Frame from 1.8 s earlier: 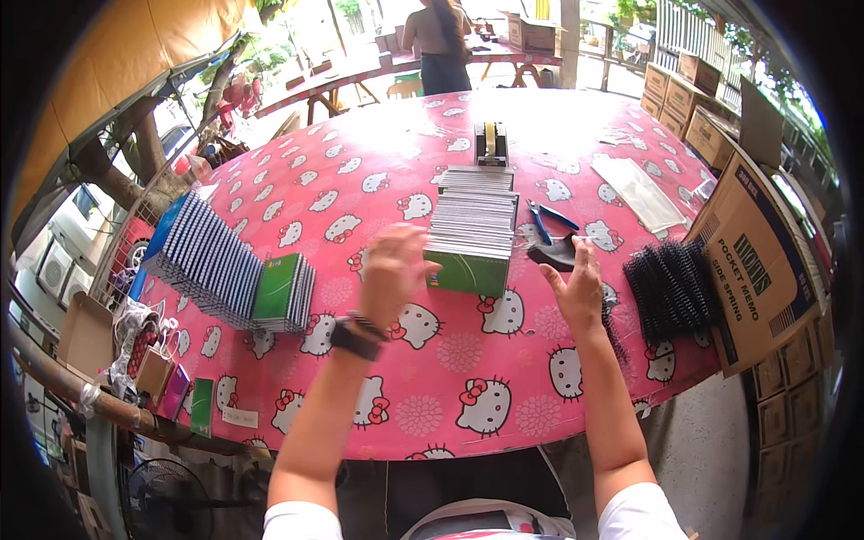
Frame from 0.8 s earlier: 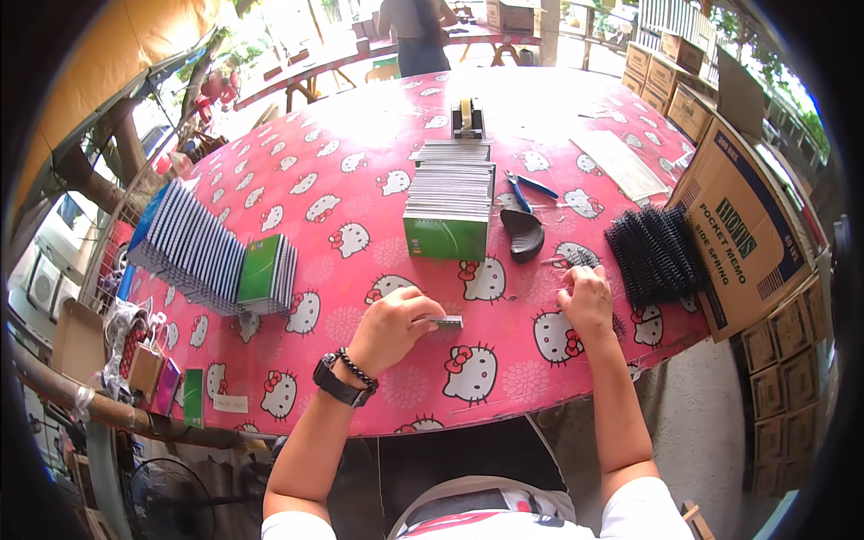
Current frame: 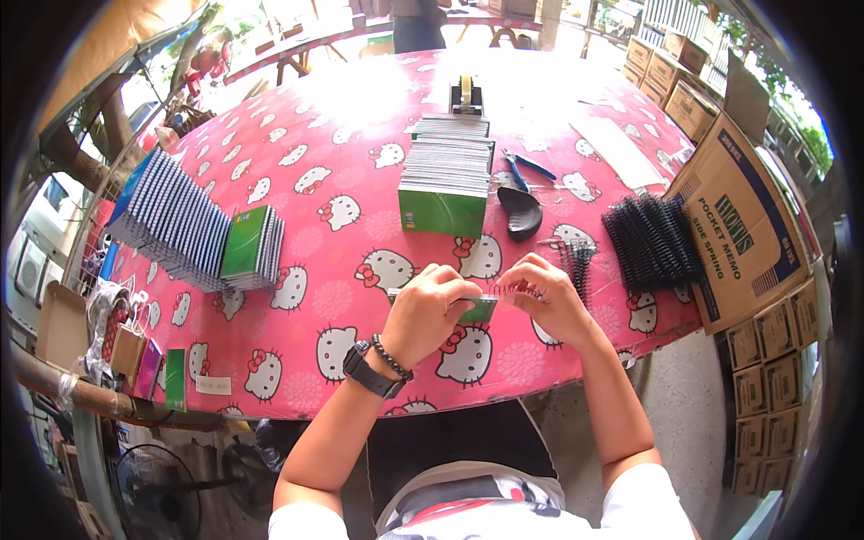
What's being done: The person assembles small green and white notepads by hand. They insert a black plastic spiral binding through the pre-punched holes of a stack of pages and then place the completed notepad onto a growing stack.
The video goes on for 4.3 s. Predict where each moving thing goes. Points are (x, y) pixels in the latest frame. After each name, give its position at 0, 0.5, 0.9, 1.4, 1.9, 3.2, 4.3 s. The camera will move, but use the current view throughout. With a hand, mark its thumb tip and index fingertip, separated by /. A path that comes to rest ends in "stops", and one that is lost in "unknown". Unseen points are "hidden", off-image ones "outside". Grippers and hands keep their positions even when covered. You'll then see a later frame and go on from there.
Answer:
black curved rubber pad: (520, 212) (520, 212) (520, 212) (520, 212) (518, 212) (508, 318) (451, 296)
green and white notepad: (448, 306) (451, 306) (447, 305) (447, 308) (437, 313) (425, 338) (437, 339)
black spiral coil: (525, 288) (527, 291) (524, 299) (518, 304) (530, 326) (501, 348) (462, 334)
left hand: (466, 302)/(476, 292) (466, 304)/(478, 291) (466, 303)/(474, 290) (486, 310)/(489, 290) (498, 321)/(486, 311) (455, 349)/(441, 336) (441, 338)/(408, 319)
right hand: (506, 297)/(504, 283) (513, 296)/(511, 286) (508, 304)/(508, 286) (504, 304)/(510, 297) (511, 247)/(512, 199) (513, 331)/(493, 315) (450, 309)/(452, 294)

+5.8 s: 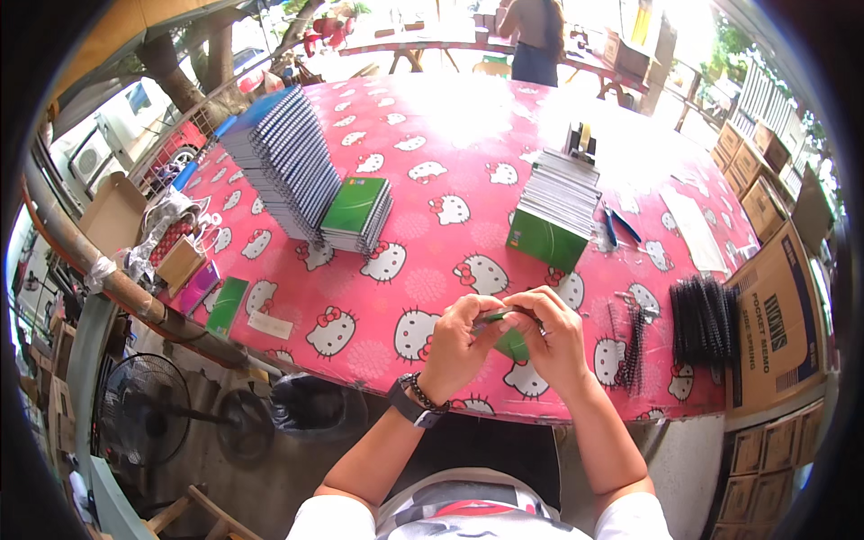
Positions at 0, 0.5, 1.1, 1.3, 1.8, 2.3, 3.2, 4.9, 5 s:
black curved rubber pad: hidden (538, 319) (473, 282) stops
green and white notepad: (508, 335) (350, 206) stops
green and white notepad: (545, 242) (545, 242) (545, 242) (537, 238) (526, 287) (509, 332) (517, 348) (496, 349) (496, 348)
black spiral coil: (505, 313) (371, 208) stops
black spiral coil: hidden hidden hidden hidden hidden hidden (634, 329) (557, 354) (557, 354)
left hand: (502, 313)/(491, 305) (342, 222)/(322, 206) (339, 222)/(327, 203) (345, 225)/(332, 216) (370, 238)/(358, 211) (480, 338)/(484, 303) (508, 352)/(531, 339) (501, 353)/(508, 341) (501, 353)/(508, 341)
right hand: (509, 316)/(513, 291) (517, 344)/(532, 302) (513, 258)/(510, 242) (556, 239)/(558, 219) (544, 297)/(551, 283) (531, 339)/(536, 325) (619, 344)/(637, 327) (551, 361)/(545, 344) (550, 363)/(544, 345)

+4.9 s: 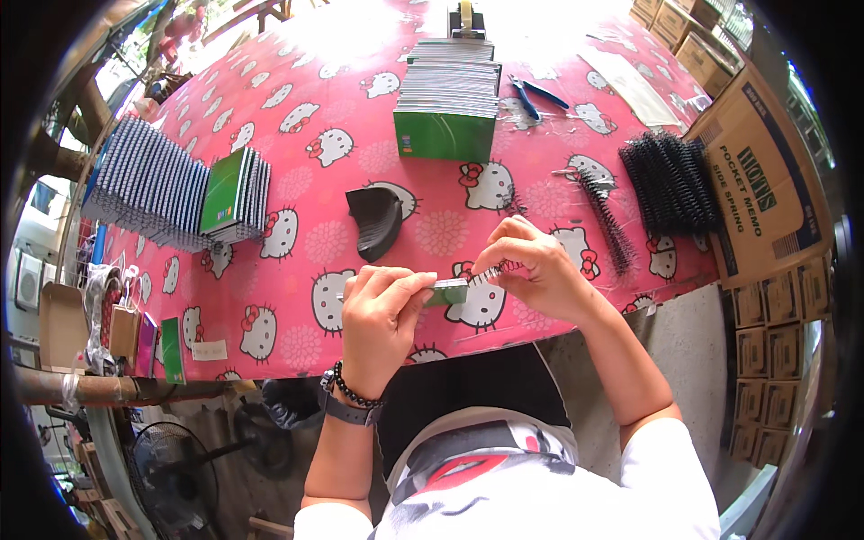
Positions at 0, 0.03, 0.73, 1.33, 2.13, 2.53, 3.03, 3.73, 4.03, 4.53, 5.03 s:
black curved rubber pad: (375, 220) (375, 220) (375, 220) (465, 227) (454, 280) (422, 261) (418, 244) (420, 253) stops
green and white notepad: (416, 292) (416, 291) (398, 300) (399, 306) (389, 312) (403, 312) (404, 312) (391, 306) (383, 307) (364, 273) (232, 186)
black spiral coil: (497, 271) (496, 272) (496, 303) (504, 312) (456, 308) (431, 311) (414, 311) (410, 292) (412, 295) (421, 273) (250, 180)
left hand: (427, 292)/(429, 276) (427, 292)/(429, 276) (474, 309)/(455, 289) (448, 320)/(422, 304) (413, 314)/(352, 259) (407, 322)/(366, 303) (410, 317)/(370, 302) (395, 304)/(379, 296) (401, 304)/(381, 297) (336, 260)/(329, 248) (232, 173)/(215, 174)
right hand: (493, 280)/(476, 265) (493, 283)/(476, 266) (418, 242)/(376, 209) (472, 252)/(451, 232) (462, 299)/(443, 276) (424, 288)/(422, 264) (420, 271)/(415, 225) (389, 309)/(388, 279) (386, 312)/(394, 288) (384, 246)/(384, 214) (467, 259)/(465, 219)

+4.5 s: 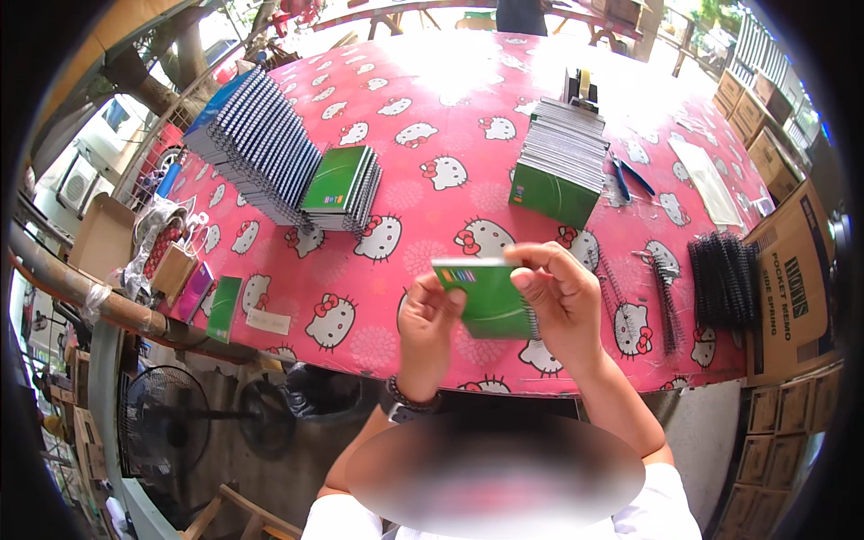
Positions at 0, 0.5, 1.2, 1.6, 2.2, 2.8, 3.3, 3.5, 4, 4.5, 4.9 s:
green and white notepad: (486, 297) (337, 176) (342, 177) (345, 187) (335, 179) stops
green and white notepad: (552, 196) (552, 196) (552, 196) (552, 196) (552, 196) (504, 326) (503, 332) (499, 334) (490, 335) stops
black spiral coil: (531, 310) (356, 176) (365, 178) (370, 192) (358, 179) stops
black spiral coil: (606, 294) (606, 294) (606, 294) (606, 294) (606, 294) (606, 294) (598, 282) (594, 289) (574, 334) (570, 334) (563, 337)
black spiral coil: (617, 289) (617, 289) (617, 289) (617, 289) (617, 289) (617, 289) (616, 276) (615, 271) (617, 258) stops
left hand: (452, 278)/(442, 265) (341, 164)/(322, 159) (330, 231)/(302, 162) (328, 231)/(311, 163) (305, 249)/(265, 193) (494, 334)/(511, 299) (496, 341)/(526, 323) (498, 341)/(523, 324) (498, 341)/(525, 327) (517, 338)/(524, 327) (523, 341)/(528, 328)
right hand: (507, 280)/(511, 253) (551, 309)/(559, 275) (400, 164)/(379, 140) (380, 171)/(351, 151) (543, 176)/(541, 151) (538, 327)/(545, 314) (589, 275)/(594, 268) (581, 295)/(577, 282) (563, 347)/(557, 332) stops

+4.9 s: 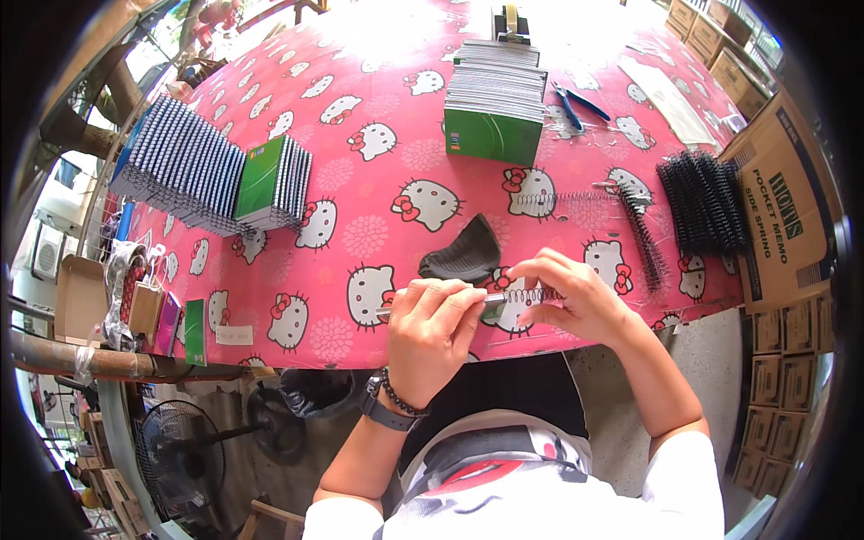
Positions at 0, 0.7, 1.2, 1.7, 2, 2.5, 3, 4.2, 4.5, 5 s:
black curved rubber pad: (463, 252) (463, 252) (463, 252) (489, 251) (505, 258) (527, 310) (508, 284) (471, 255) (496, 218) (511, 204)
green and white notepad: (443, 309) (440, 321) (450, 322) (445, 314) (454, 322) (462, 309) (466, 304) (474, 303) (478, 300) (471, 285)
black spiral coil: (524, 294) (526, 317) (552, 341) (559, 334) (550, 345) (549, 330) (540, 323) (490, 302) (482, 275) (468, 248)
left hand: (481, 306)/(481, 291) (505, 327)/(503, 309) (523, 329)/(514, 312) (517, 335)/(510, 320) (506, 331)/(496, 317) (490, 317)/(487, 292) (485, 308)/(460, 244) (433, 285)/(432, 262) (432, 286)/(434, 265) (458, 259)/(453, 245)
right hand: (524, 309)/(521, 283) (522, 307)/(522, 299) (506, 237)/(499, 219) (505, 291)/(479, 248) (516, 291)/(498, 251) (551, 317)/(520, 294) (519, 309)/(503, 279) (491, 282)/(467, 267) (483, 250)/(493, 197) (467, 263)/(474, 240)

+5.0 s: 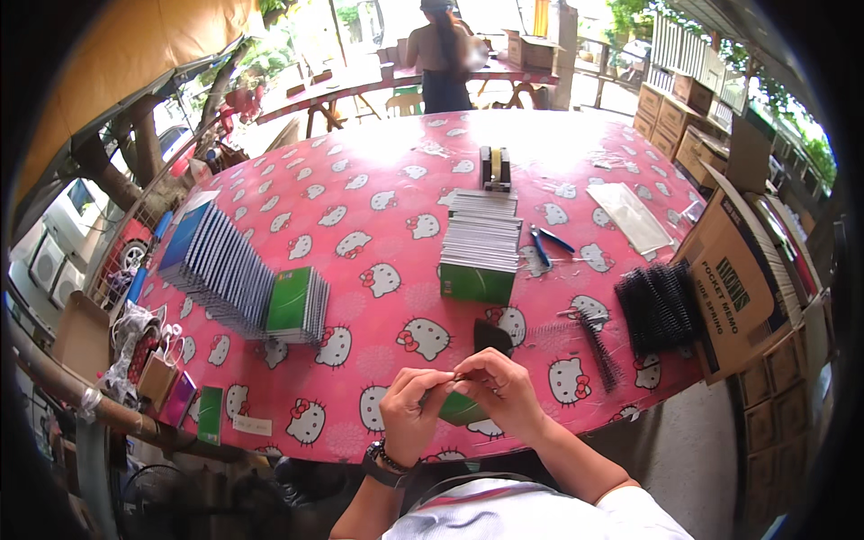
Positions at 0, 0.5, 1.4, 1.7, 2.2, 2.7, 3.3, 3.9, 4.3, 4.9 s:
black curved rubber pad: (491, 337) (491, 337) (491, 337) (491, 337) (495, 338) (499, 338) (485, 339) (424, 345) stops
green and white notepad: (459, 404) (458, 411) (455, 404) (457, 387) (422, 372) (293, 298) (293, 300) (287, 298) stops
green and white notepad: (475, 283) (475, 283) (475, 283) (475, 283) (475, 283) (475, 283) (475, 283) (473, 276) (432, 396) (435, 385)
black spiral coil: (458, 379) (459, 389) (453, 384) (465, 378) (430, 353) (316, 292) (316, 295) (305, 297) stops
left hand: (450, 384)/(447, 375) (451, 390)/(450, 384) (448, 388)/(442, 384) (453, 382)/(446, 379) (403, 356)/(395, 343) (283, 323)/(274, 315) (276, 323)/(270, 310) (339, 349)/(317, 327) (421, 406)/(408, 381) (439, 394)/(451, 378)
right hand: (456, 388)/(461, 372) (452, 399)/(464, 383) (453, 388)/(451, 379) (462, 383)/(458, 372) (442, 362)/(442, 334) (480, 382)/(474, 345) (490, 371)/(479, 348) (489, 268)/(491, 255) (463, 389)/(465, 383) (524, 343)/(520, 330)

